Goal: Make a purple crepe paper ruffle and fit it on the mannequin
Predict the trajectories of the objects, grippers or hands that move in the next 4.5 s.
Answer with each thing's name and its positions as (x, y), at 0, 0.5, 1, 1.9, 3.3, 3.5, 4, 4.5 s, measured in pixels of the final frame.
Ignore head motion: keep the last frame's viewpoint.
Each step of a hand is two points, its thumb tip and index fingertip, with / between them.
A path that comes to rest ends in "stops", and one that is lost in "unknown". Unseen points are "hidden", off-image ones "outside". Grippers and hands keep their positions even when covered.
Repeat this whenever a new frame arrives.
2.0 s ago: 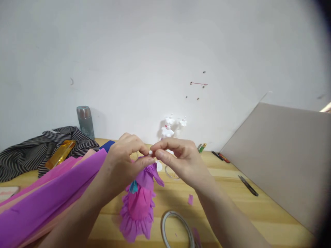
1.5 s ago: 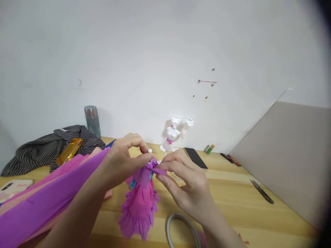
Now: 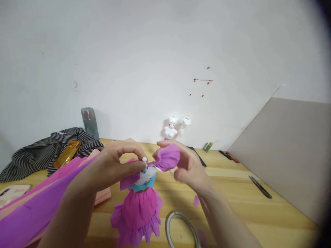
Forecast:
small mannequin in pink paper dress: (141, 202) (141, 202) (140, 205) (137, 213) (152, 229) (153, 233) (157, 238) (158, 238)
purple crepe paper ruffle: (165, 158) (164, 182) (171, 185) (173, 182) (162, 185) (164, 189) (165, 191) (166, 194)
left hand: (145, 162)/(145, 167) (144, 163)/(145, 167) (147, 167)/(147, 170) (145, 169)/(146, 176) (150, 184)/(132, 202) (153, 188)/(135, 213) (154, 200)/(140, 210) (151, 182)/(147, 202)
right hand: (166, 174)/(157, 146) (160, 164)/(155, 165) (162, 173)/(158, 172) (184, 166)/(181, 150) (165, 165)/(159, 160) (168, 168)/(162, 163) (172, 172)/(164, 171) (173, 173)/(166, 170)

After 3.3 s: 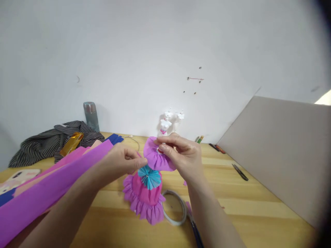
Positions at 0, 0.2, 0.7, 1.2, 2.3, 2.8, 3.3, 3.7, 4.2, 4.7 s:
small mannequin in pink paper dress: (149, 185) (150, 187) (153, 187) (154, 187) (154, 188) (155, 188) (155, 189) (154, 189) (154, 187) (154, 186)
purple crepe paper ruffle: (157, 158) (159, 160) (159, 161) (160, 163) (159, 165) stops
left hand: (148, 158)/(135, 171) (150, 160)/(137, 177) (151, 169)/(141, 175) (149, 155)/(146, 170) (150, 160)/(142, 171) (148, 157)/(143, 162) (151, 161)/(152, 165) (151, 159)/(157, 162) (147, 158)/(167, 157) (146, 156)/(162, 153)
right hand: (160, 144)/(156, 140) (162, 146)/(158, 142) (165, 148)/(159, 146) (166, 149)/(160, 146) (165, 150)/(159, 149) (167, 149)/(159, 147) (165, 151)/(158, 149) (165, 151)/(157, 149) (166, 150)/(158, 149) (166, 150)/(157, 146)

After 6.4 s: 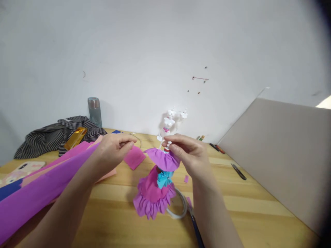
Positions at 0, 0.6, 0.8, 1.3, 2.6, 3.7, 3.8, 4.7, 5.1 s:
small mannequin in pink paper dress: (159, 180) (153, 164) stops
purple crepe paper ruffle: (163, 160) (156, 145) (156, 145) (154, 144) (156, 143) (156, 143) (155, 143) (160, 145) (160, 144)
left hand: (133, 143)/(137, 145) (138, 140)/(137, 149) (146, 137)/(141, 150) (150, 142)/(142, 153) (146, 143)/(153, 143) (144, 142)/(148, 147) (144, 143)/(148, 146) (154, 151)/(160, 155) (157, 153)/(163, 156)
right hand: (169, 144)/(165, 139) (160, 133)/(158, 130) (161, 134)/(156, 128) (171, 137)/(163, 135) (167, 144)/(165, 141) (169, 148)/(164, 151) (168, 149)/(163, 150) (173, 138)/(168, 135) (156, 131)/(152, 130)

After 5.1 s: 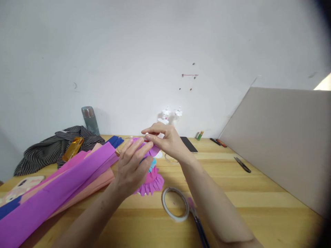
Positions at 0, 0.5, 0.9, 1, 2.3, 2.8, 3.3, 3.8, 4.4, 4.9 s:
left hand: (147, 157)/(153, 159) (136, 158)/(141, 159) (140, 155)/(145, 157) (140, 155)/(146, 158) (119, 140)/(124, 147) (121, 134)/(122, 135) (128, 138)/(134, 136) (128, 137)/(132, 137) (137, 145)/(134, 135) (133, 147)/(133, 155)
right hand: (145, 135)/(140, 135) (145, 135)/(141, 137) (146, 135)/(141, 137) (146, 135)/(140, 137) (151, 134)/(144, 134) (157, 137)/(153, 136) (160, 142)/(155, 139) (162, 142)/(155, 137) (158, 147)/(152, 142) (158, 152)/(155, 153)

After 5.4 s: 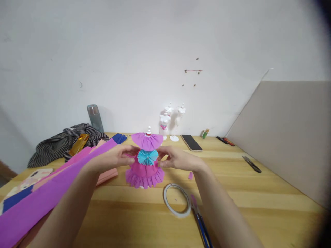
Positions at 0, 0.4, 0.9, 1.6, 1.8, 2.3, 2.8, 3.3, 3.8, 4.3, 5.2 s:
small mannequin in pink paper dress: (147, 161) (146, 161) (148, 161) (137, 165) (140, 163) (139, 164) (143, 163) stops
purple crepe paper ruffle: (148, 142) (146, 142) (150, 142) (140, 145) (150, 152) (149, 151) (149, 152) (151, 154) (148, 157) stops
left hand: (138, 162)/(144, 154) (143, 161)/(148, 148) (145, 152)/(150, 146) (125, 138)/(126, 136) (124, 139)/(127, 137) (138, 138)/(139, 135) (146, 133)/(148, 132) (147, 134)/(151, 132) (145, 134)/(148, 132) (145, 134)/(148, 132) (136, 151)/(127, 170)
right hand: (157, 165)/(149, 156) (152, 159)/(145, 152) (158, 143)/(153, 146) (144, 132)/(143, 137) (137, 133)/(140, 137) (135, 132)/(136, 131) (159, 145)/(153, 130) (158, 147)/(152, 143) (155, 158)/(155, 162) (155, 160)/(151, 161) (156, 159)/(151, 161)

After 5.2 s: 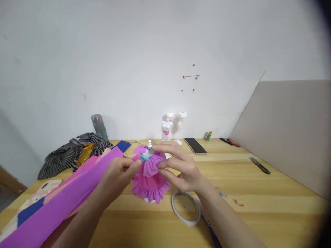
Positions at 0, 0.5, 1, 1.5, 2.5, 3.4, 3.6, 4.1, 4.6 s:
small mannequin in pink paper dress: (150, 174) (150, 175) (153, 174) (153, 175) (154, 173) (155, 174) stops
purple crepe paper ruffle: (154, 165) (153, 167) (156, 166) (157, 167) (158, 163) (162, 165) stops
left hand: (142, 161)/(135, 180) (151, 158)/(144, 179) (156, 160)/(146, 173) (158, 159)/(150, 175) (154, 156)/(149, 180) (162, 162)/(158, 183) (161, 161)/(158, 183) (162, 158)/(157, 176) (162, 160)/(156, 178)
right hand: (162, 168)/(158, 171) (161, 168)/(158, 176) (165, 167)/(161, 176) (165, 172)/(158, 178) (171, 163)/(167, 170) (171, 164)/(175, 160) (169, 167)/(170, 164) (172, 163)/(168, 168) (171, 165)/(170, 169)

